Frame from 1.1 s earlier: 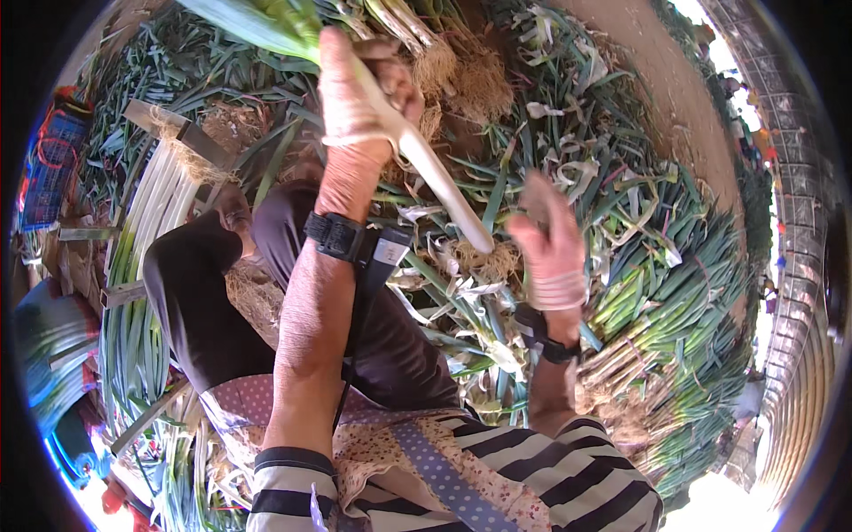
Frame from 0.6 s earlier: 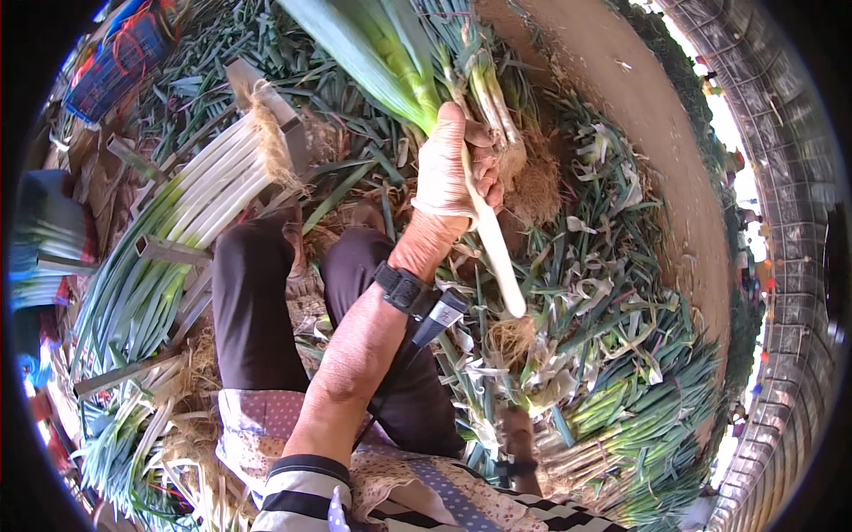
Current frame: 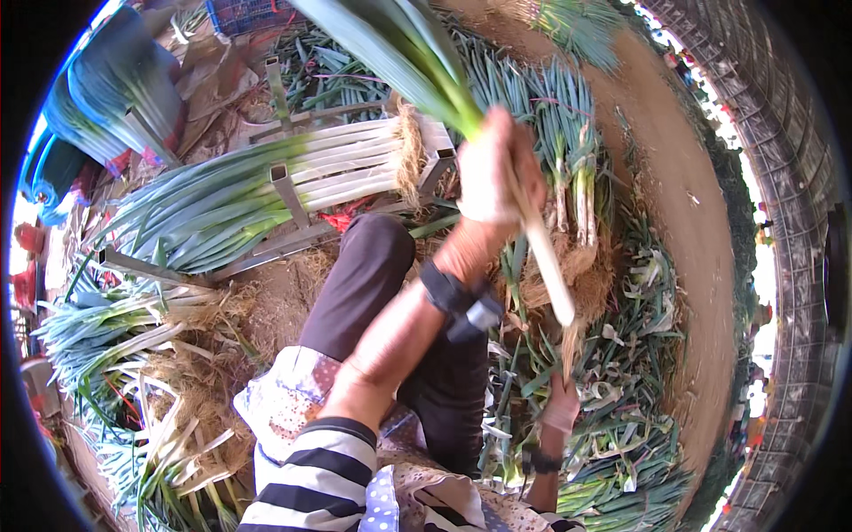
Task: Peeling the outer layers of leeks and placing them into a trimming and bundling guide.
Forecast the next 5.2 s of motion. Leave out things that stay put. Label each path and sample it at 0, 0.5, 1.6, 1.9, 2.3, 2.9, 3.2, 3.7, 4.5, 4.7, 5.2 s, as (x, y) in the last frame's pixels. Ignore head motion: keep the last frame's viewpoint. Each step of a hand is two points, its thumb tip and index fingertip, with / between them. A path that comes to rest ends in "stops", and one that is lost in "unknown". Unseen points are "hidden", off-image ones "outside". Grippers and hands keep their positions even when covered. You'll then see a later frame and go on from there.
peeled white leek: (485, 138) (231, 106) hidden hidden hidden hidden hidden hidden hidden hidden hidden
unpeeled leek with roots: hidden hidden hidden hidden hidden (575, 196) (575, 196) (560, 185) (574, 186) (584, 206) (640, 330)
left hand: (504, 109)/(519, 150) (239, 84)/(250, 89) (338, 65)/(358, 63) (590, 205)/(590, 226) (565, 200)/(570, 220) (545, 177)/(555, 194) (543, 176)/(552, 196) (541, 174)/(553, 195) (550, 178)/(558, 194) (564, 179)/(570, 198) (612, 325)/(591, 346)
right hand: (552, 378)/(561, 375) (513, 409)/(528, 403) (495, 385)/(501, 384) (509, 300)/(512, 303) (502, 274)/(513, 277) (535, 474)/(534, 469) (519, 296)/(527, 292) (504, 266)/(518, 277) (494, 256)/(506, 261) (492, 315)/(504, 317) (603, 454)/(623, 449)

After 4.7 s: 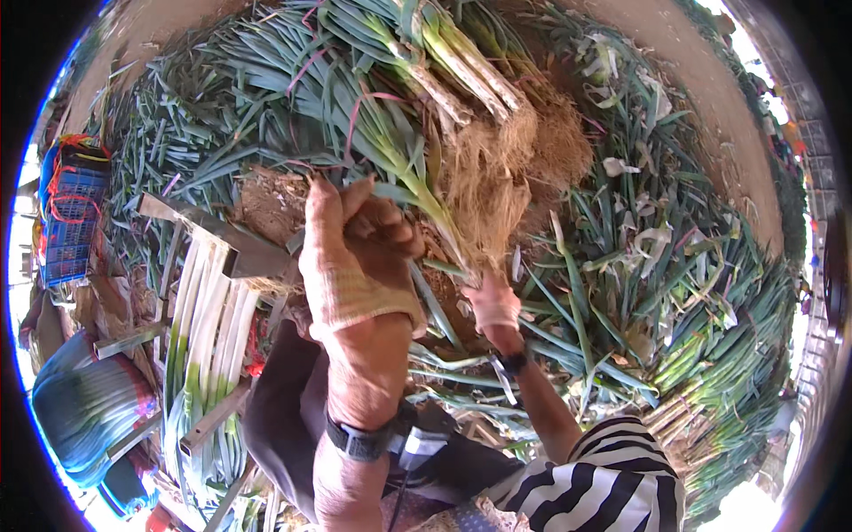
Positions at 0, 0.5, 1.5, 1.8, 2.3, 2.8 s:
unpeeled leek with roots: (406, 176) (661, 321) hidden hidden (567, 421) (588, 272)
left hand: (311, 200)/(369, 189) (612, 271)/(598, 301) (589, 295)/(581, 297) (496, 223)/(556, 173) (475, 278)/(519, 207) (576, 230)/(601, 190)
right hand: (466, 286)/(481, 271) (672, 413)/(696, 389) (621, 396)/(651, 375) (601, 397)/(629, 384) (604, 310)/(592, 296) (597, 433)/(599, 422)

